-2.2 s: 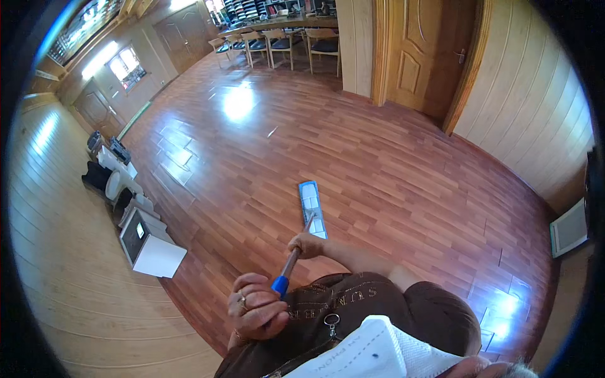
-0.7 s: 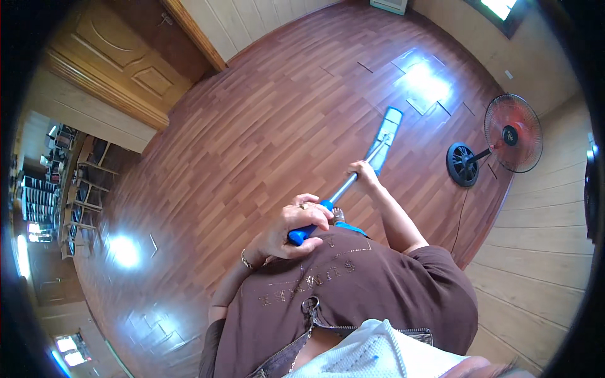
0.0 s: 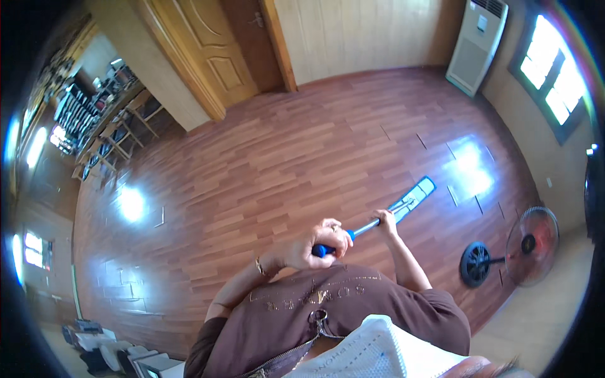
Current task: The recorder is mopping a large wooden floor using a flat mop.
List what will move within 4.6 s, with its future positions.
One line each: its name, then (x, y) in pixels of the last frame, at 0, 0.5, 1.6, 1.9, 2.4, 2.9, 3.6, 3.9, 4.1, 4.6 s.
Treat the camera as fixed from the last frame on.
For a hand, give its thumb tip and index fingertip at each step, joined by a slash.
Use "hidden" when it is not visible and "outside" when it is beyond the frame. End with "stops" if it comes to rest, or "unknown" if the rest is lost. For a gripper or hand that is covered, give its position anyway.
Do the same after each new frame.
blue flat mop with metal handle: (408, 202) (320, 175) (293, 130) (352, 129) (385, 121) (338, 90) (230, 124) (208, 179) (211, 220) (220, 210)
left hand: (334, 260)/(335, 259) (299, 267)/(299, 267) (255, 197)/(252, 189) (294, 174)/(296, 163) (323, 140)/(327, 134) (310, 129)/(312, 123) (264, 133)/(259, 131) (263, 141)/(250, 128) (271, 162)/(261, 163) (263, 179)/(252, 183)
right hand: (368, 220)/(371, 220) (300, 218)/(309, 214) (283, 178)/(290, 177) (336, 167)/(337, 165) (361, 151)/(365, 151) (329, 125)/(335, 127) (249, 174)/(250, 167) (237, 217)/(239, 219) (254, 240)/(253, 236) (258, 251)/(254, 251)

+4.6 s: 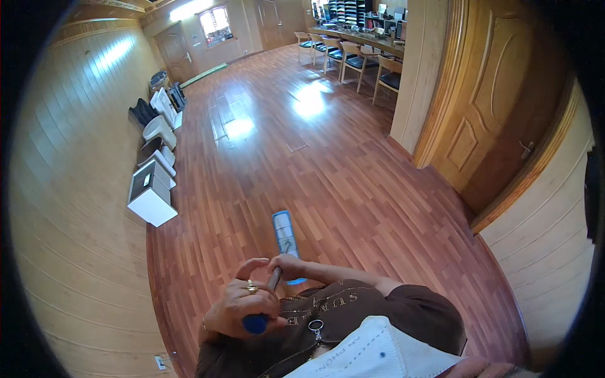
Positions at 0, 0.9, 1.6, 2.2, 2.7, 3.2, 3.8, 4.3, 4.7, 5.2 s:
blue flat mop with metal handle: (287, 246) (405, 283) (390, 344) (406, 221) (357, 159) (268, 178) (250, 203) (284, 185) (357, 214) (409, 316)
left hand: (288, 323)/(277, 317) (347, 296)/(350, 289) (323, 284)/(325, 280) (340, 210)/(337, 206) (334, 203)/(331, 199) (269, 226)/(264, 225) (201, 279)/(196, 280) (223, 251)/(216, 246) (252, 255)/(248, 248) (287, 318)/(287, 308)
right hand: (274, 280)/(274, 275) (379, 280)/(384, 284) (374, 311)/(377, 310) (374, 232)/(375, 232) (342, 198)/(341, 195) (270, 223)/(268, 221) (240, 255)/(240, 254) (266, 226)/(270, 228) (312, 243)/(314, 242) (354, 307)/(356, 308)

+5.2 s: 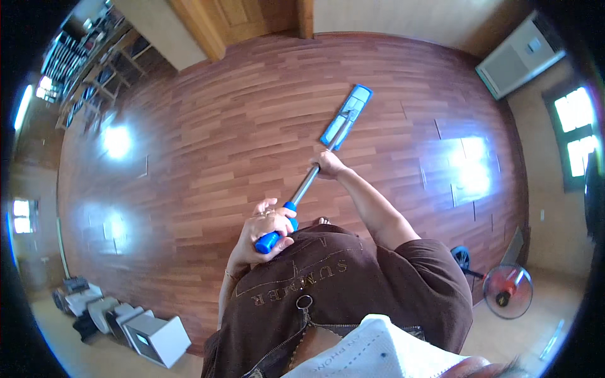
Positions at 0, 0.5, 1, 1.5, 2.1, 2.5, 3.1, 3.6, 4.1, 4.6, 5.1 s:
blue flat mop with metal handle: (347, 117) (414, 173) (370, 198) (311, 193) (277, 200) (199, 215) (149, 233) (157, 269) (228, 268) (313, 299) (231, 307)
left hand: (292, 241)/(281, 236) (324, 250)/(323, 245) (327, 332)/(318, 326) (390, 275)/(387, 258) (359, 232)/(356, 231) (296, 217)/(290, 219) (202, 228)/(197, 232) (213, 250)/(208, 255) (297, 278)/(291, 276) (350, 325)/(352, 323) (316, 332)/(316, 329)
right hand: (313, 172)/(314, 170) (357, 192)/(362, 191) (330, 218)/(339, 216) (407, 376)/(447, 343) outside/(391, 369) (322, 367)/(321, 337) (211, 291)/(210, 286) (229, 312)/(233, 311) outside outside outside

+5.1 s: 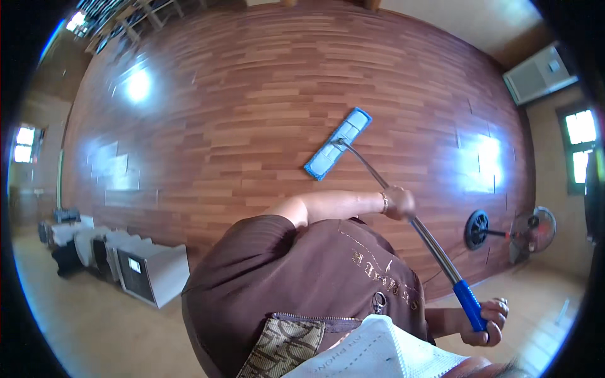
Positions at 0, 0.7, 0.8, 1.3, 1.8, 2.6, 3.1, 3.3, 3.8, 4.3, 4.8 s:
blue flat mop with metal handle: (338, 144) (197, 169) (190, 177) (204, 229) (300, 207) (311, 259) (238, 320) (236, 334) (253, 352) (296, 335) (337, 351)
left hand: (401, 214)/(400, 212) (272, 174)/(265, 178) (262, 178)/(254, 184) (270, 213)/(264, 220) (368, 229)/(359, 231) (401, 270)/(399, 267) (307, 268)/(303, 274) (286, 283)/(284, 291) (284, 298)/(284, 301) (323, 276)/(317, 281) (321, 364)/(296, 349)
right hand: (481, 342)/(489, 324) (324, 243)/(321, 240) (312, 246)/(311, 242) (344, 277)/(350, 279) (442, 338)/(447, 336) (487, 374)/(491, 359) (404, 369)/(394, 352) (371, 366)/(360, 357) (350, 367)/(352, 360) outside (359, 360)/(346, 352)

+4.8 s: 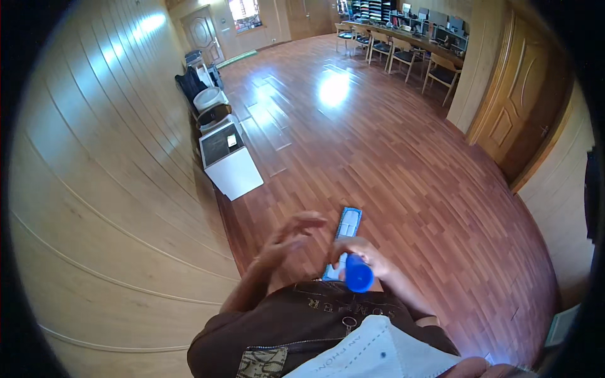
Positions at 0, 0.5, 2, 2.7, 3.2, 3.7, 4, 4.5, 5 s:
blue flat mop with metal handle: (344, 241) (356, 229) outside (458, 340) (423, 239) (373, 220) (408, 232) (474, 276) (481, 332)
left hand: (308, 249)/(316, 218) (276, 323)/(267, 294) (367, 287)/(382, 282) (415, 324)/(422, 316) (363, 316)/(380, 284) (332, 319)/(342, 296) (344, 316)/(344, 290) (402, 302)/(408, 284) (454, 282)/(461, 279)
right hand: (340, 275)/(336, 263) (315, 264)/(315, 261) (369, 338)/(363, 345) (423, 329)/(427, 328) (380, 256)/(382, 253) (326, 247)/(331, 246) (357, 253)/(356, 251) (420, 278)/(425, 275) (440, 322)/(446, 322)

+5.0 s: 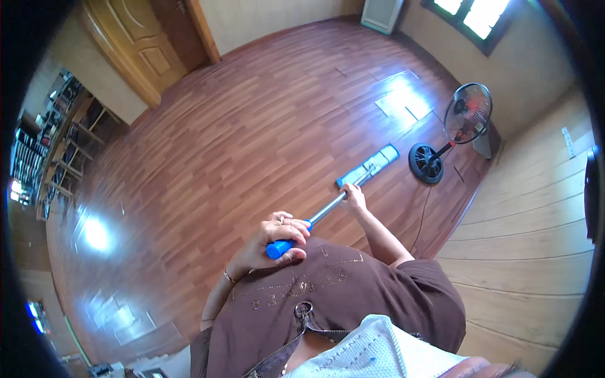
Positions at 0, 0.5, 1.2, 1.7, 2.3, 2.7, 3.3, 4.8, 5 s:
blue flat mop with metal handle: (369, 168) (376, 177) (308, 107) (212, 175) (198, 275) (194, 196) (294, 109) (245, 126) (250, 136)
left hand: (304, 260)/(301, 246) (274, 218)/(272, 206) (276, 172)/(269, 161) (268, 243)/(254, 247) (271, 297)/(251, 312) (251, 251)/(234, 255) (278, 155)/(271, 152) (320, 131)/(310, 127) (326, 137)/(316, 134)
right hand: (340, 199)/(342, 192) (334, 196)/(341, 196) (301, 156)/(302, 154) (247, 215)/(245, 215) (238, 286)/(234, 281) (216, 228)/(219, 224) (283, 147)/(282, 143) (352, 94)/(341, 83) (355, 92)/(348, 84)

